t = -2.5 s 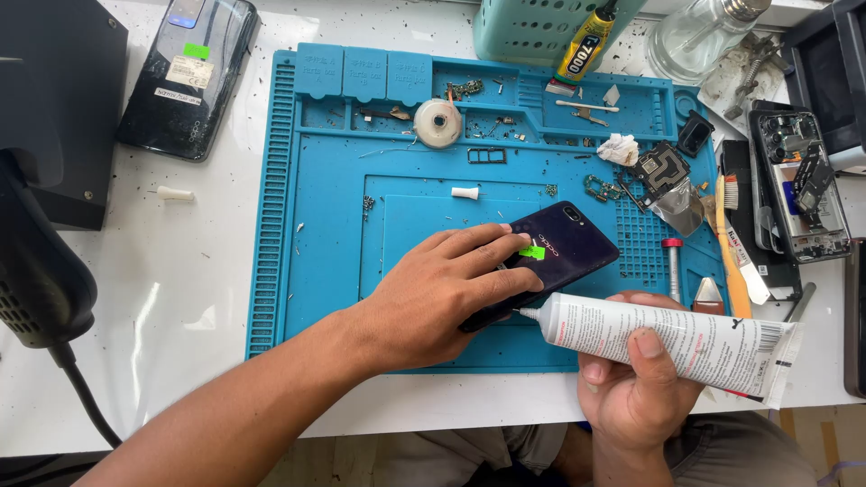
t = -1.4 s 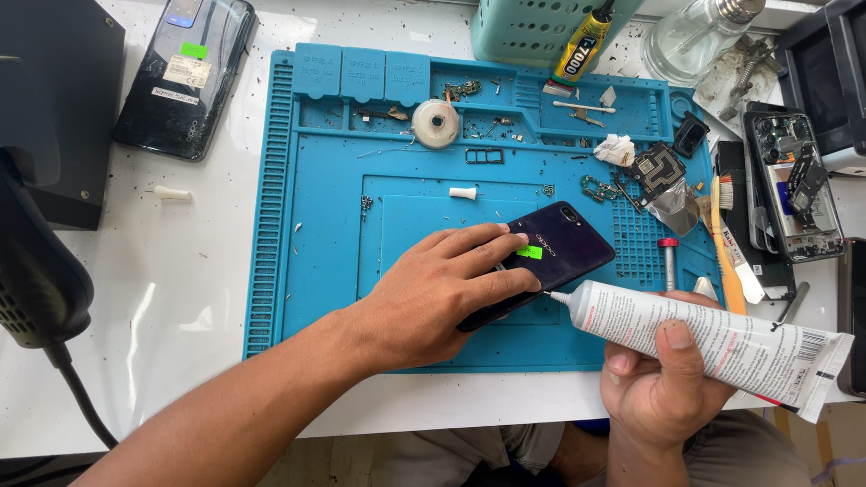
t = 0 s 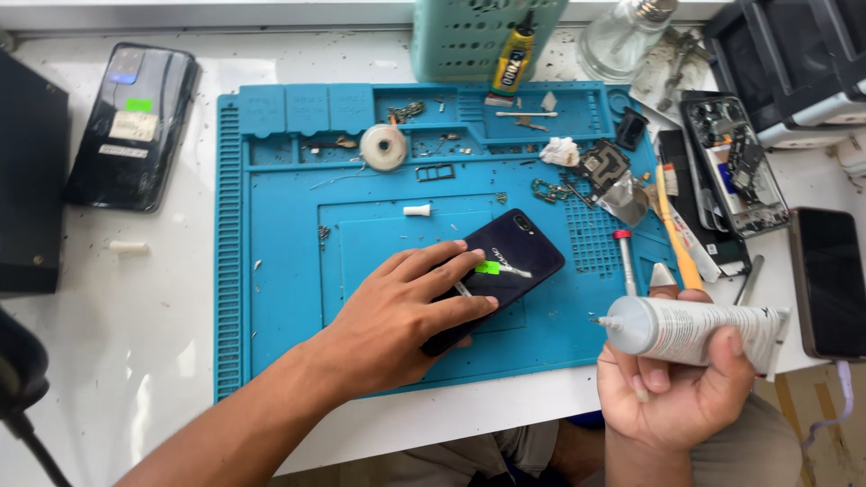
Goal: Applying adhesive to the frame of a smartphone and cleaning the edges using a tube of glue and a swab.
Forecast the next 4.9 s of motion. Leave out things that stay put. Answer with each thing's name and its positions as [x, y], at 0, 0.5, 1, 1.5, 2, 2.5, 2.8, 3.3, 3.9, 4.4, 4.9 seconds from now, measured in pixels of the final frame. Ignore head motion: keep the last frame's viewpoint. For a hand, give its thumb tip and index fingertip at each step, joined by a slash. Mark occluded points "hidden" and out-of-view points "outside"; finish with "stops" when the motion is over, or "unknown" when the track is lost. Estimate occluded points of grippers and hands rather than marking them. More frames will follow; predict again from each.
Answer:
large white glue tube: [693, 333] [720, 331] [701, 330] [703, 326] [664, 350] [648, 340] [649, 338] [639, 335] [635, 331] stops
small white glue cap: [417, 211] [417, 211] [417, 211] [417, 211] [422, 208] [471, 229] [508, 244] [524, 300] [541, 311] [543, 323] [542, 323]
left hand: [469, 338]/[495, 304] [466, 387]/[505, 305] [466, 388]/[507, 305] [479, 395]/[502, 308] [427, 237]/[422, 206] [450, 192]/[429, 186] [536, 261]/[527, 249] [552, 311]/[550, 311] [548, 309]/[552, 319] [562, 328]/[554, 332] [560, 328]/[551, 331]
right hand: [729, 338]/[689, 299] [762, 330]/[710, 305] [750, 327]/[671, 274] [745, 326]/[701, 292] [685, 363]/[653, 309] [648, 354]/[638, 310] [649, 351]/[643, 308] [651, 346]/[649, 311] [659, 338]/[642, 317] [665, 336]/[647, 316] [665, 336]/[653, 308]

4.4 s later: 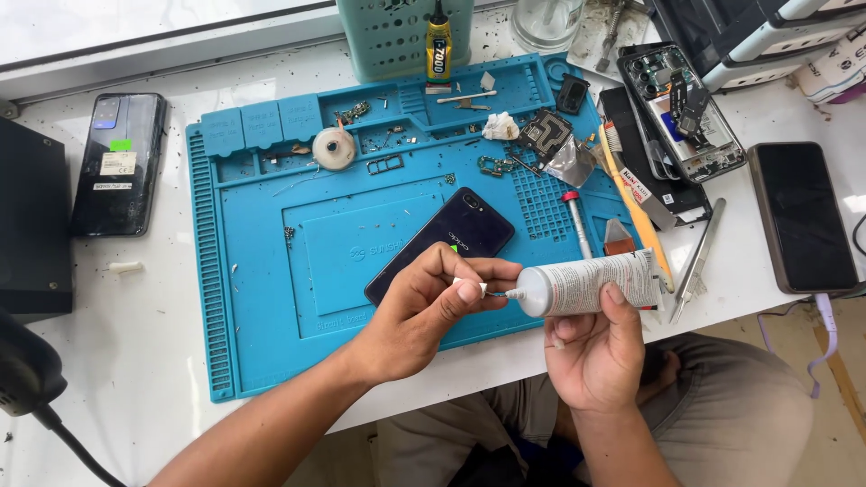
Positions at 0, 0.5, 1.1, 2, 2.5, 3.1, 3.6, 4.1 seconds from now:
small white glue cap: [474, 287] [473, 288] [472, 286] [472, 286] [473, 285] [470, 290] [483, 304] hidden
left hand: [474, 286]/[475, 292] [473, 287]/[474, 292] [472, 284]/[473, 289] [470, 284]/[475, 290] [474, 285]/[477, 289] [482, 300]/[471, 288] [504, 340]/[483, 268] [484, 326]/[502, 316]
right hand: [611, 289]/[595, 272] [609, 288]/[600, 263] [607, 288]/[600, 264] [609, 288]/[599, 261] [608, 288]/[599, 266] [607, 292]/[598, 267] [601, 306]/[581, 274] [607, 301]/[581, 269]

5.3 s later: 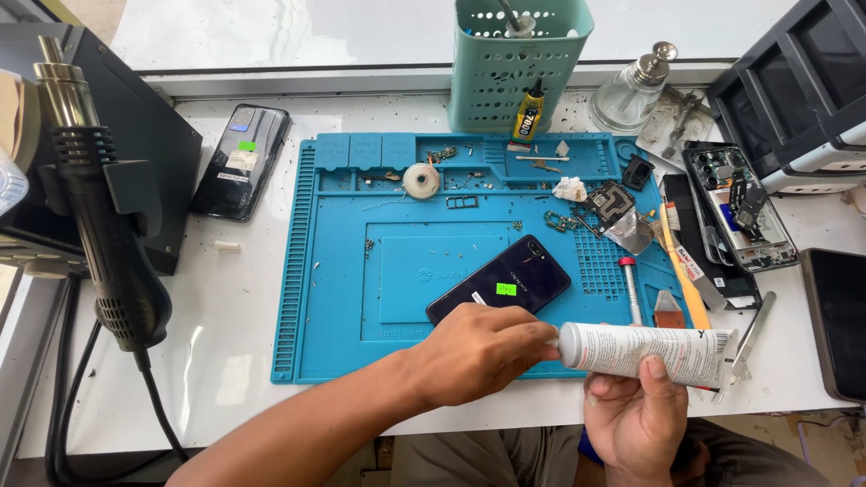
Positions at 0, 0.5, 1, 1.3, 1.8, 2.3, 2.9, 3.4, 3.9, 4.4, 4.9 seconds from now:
dark purple Oppo smartphone: [498, 291] [498, 291] [498, 291] [498, 291] [508, 300] [518, 302] [536, 292] [534, 295] [519, 280] [515, 278] [509, 277]
large white glue tube: [641, 353] [637, 282] [563, 157] stops
small white glue cap: hidden [532, 281] [506, 203] [495, 171] stops
crumpled white tissue wad: [570, 189] [570, 189] [570, 189] [570, 189] [570, 189] [570, 189] [570, 189] [570, 189] [570, 189] [570, 191] [653, 113]
left hand: [551, 358]/[555, 335] [534, 295]/[536, 276] [509, 165]/[513, 166] [508, 180]/[481, 178] [526, 312]/[479, 276] [526, 316]/[488, 278] [550, 310]/[540, 282] [558, 316]/[542, 294] [544, 296]/[533, 272] [544, 294]/[533, 271] [531, 281]/[534, 259]
right hand: [654, 359]/[642, 329] [643, 378]/[616, 334] [624, 380]/[600, 345] [620, 382]/[599, 346] [616, 383]/[603, 353] [611, 386]/[604, 357] [623, 383]/[616, 366] [558, 395]/[560, 360] [599, 387]/[584, 352] [571, 203]/[577, 177] [652, 112]/[652, 95]

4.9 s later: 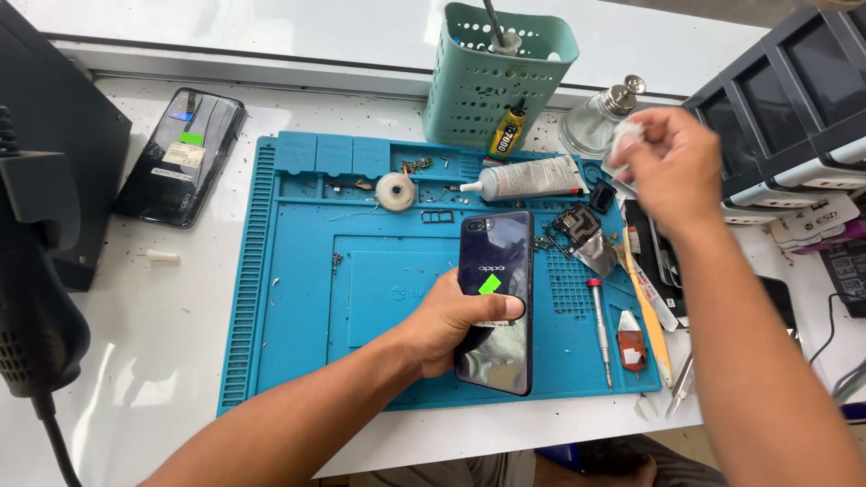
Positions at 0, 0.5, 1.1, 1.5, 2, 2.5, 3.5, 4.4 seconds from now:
crumpled white tissue wad: [625, 143] [631, 84] [635, 82] [643, 76] [567, 246] [566, 258] [555, 231] [536, 267]
right hand: [626, 143]/[627, 126] [632, 85]/[634, 83] [637, 85]/[636, 84] [646, 79]/[652, 76] [582, 256]/[575, 211] [573, 264]/[570, 241] [568, 232]/[563, 222] [563, 261]/[538, 259]

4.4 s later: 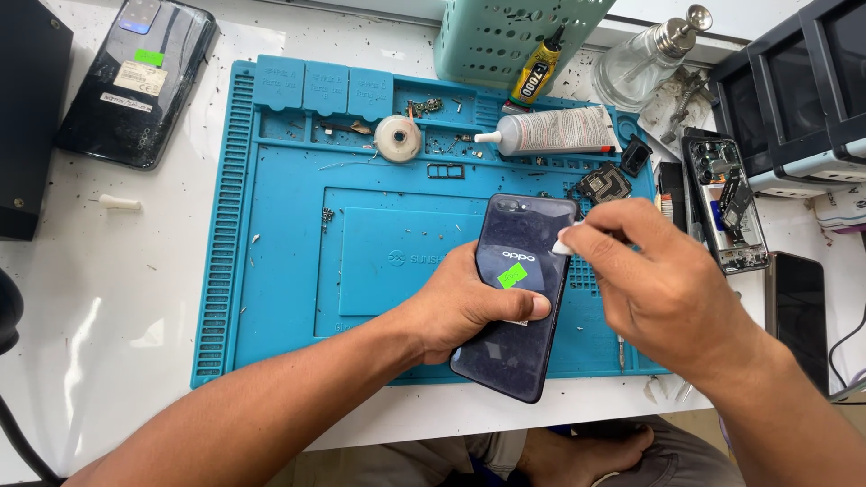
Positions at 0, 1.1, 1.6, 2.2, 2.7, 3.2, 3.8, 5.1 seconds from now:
crumpled white tissue wad: [564, 243] [545, 300] [556, 378] [594, 218] [566, 217] [566, 249] [564, 319] [589, 238]
left hand: [546, 307]/[536, 272] [530, 295]/[528, 262] [530, 301]/[521, 271] [530, 305]/[526, 276] [535, 306]/[529, 276] [539, 315]/[529, 282] [540, 319]/[536, 282] [534, 305]/[527, 279]
right hand: [599, 239]/[569, 235] [578, 312]/[544, 303] [577, 386]/[555, 365] [601, 217]/[592, 207] [566, 216]/[571, 213] [566, 251]/[568, 250] [564, 328]/[561, 319] [598, 246]/[586, 234]

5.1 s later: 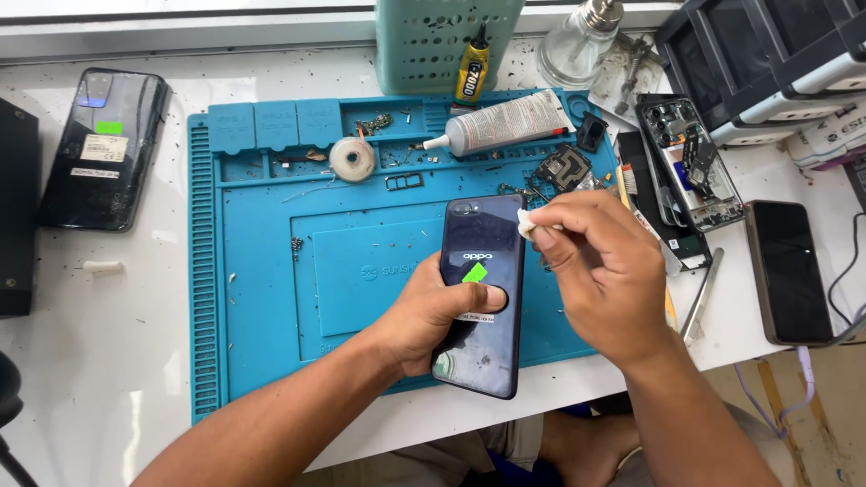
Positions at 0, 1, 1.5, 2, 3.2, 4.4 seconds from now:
crumpled white tissue wad: [526, 223] [574, 343] [623, 342] [568, 280] [565, 260] [565, 260]
left hand: [499, 295]/[494, 270] [492, 295]/[481, 272] [493, 295]/[483, 271] [518, 314]/[494, 287] [501, 303]/[485, 278] [485, 304]/[491, 276]
right hand: [541, 229]/[531, 219] [612, 360]/[595, 348] [651, 352]/[645, 338] [593, 291]/[590, 281] [865, 400]/[835, 446] [656, 398]/[648, 426]

